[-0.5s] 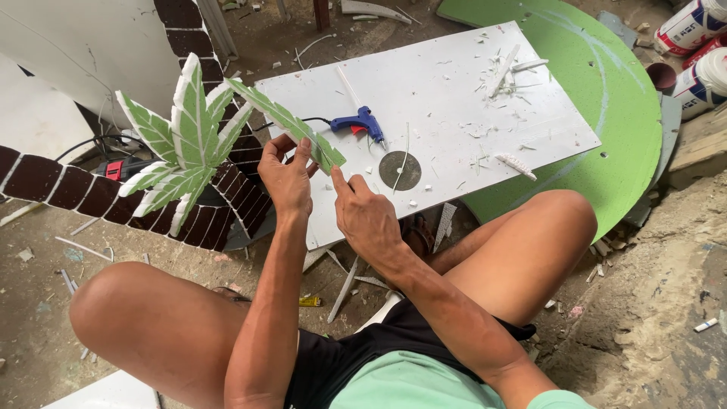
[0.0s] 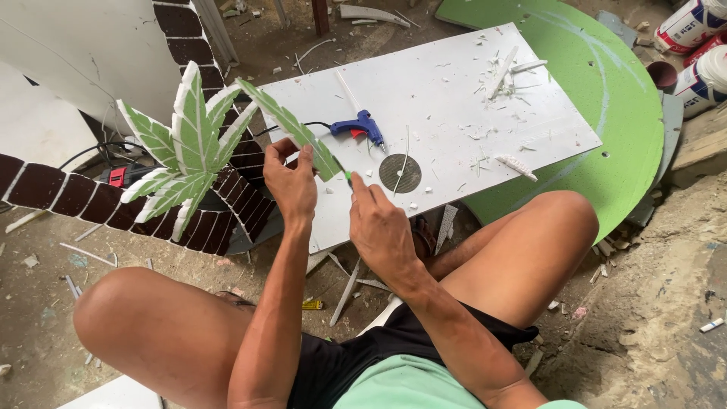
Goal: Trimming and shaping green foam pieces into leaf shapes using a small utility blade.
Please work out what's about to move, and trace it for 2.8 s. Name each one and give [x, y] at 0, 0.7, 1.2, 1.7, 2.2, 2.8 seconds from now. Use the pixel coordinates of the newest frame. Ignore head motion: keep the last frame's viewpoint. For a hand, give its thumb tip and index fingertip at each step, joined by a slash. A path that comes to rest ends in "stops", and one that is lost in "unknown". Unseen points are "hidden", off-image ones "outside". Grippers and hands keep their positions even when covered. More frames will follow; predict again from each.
green foam leaf: [293, 127] [314, 130] [324, 128] [288, 121] [276, 117] [271, 122]
green utility knife: [349, 176] [354, 133] [364, 129] [345, 161] [337, 167] [353, 180]
left hand: [305, 145]/[293, 140] [321, 151]/[311, 142] [338, 165]/[334, 157] [313, 149]/[305, 143] [310, 147]/[300, 142] [303, 144]/[293, 144]
right hand: [358, 195]/[352, 174] [346, 150]/[354, 124] [349, 136]/[362, 120] [351, 169]/[346, 153] [343, 178]/[340, 163] [359, 196]/[354, 175]

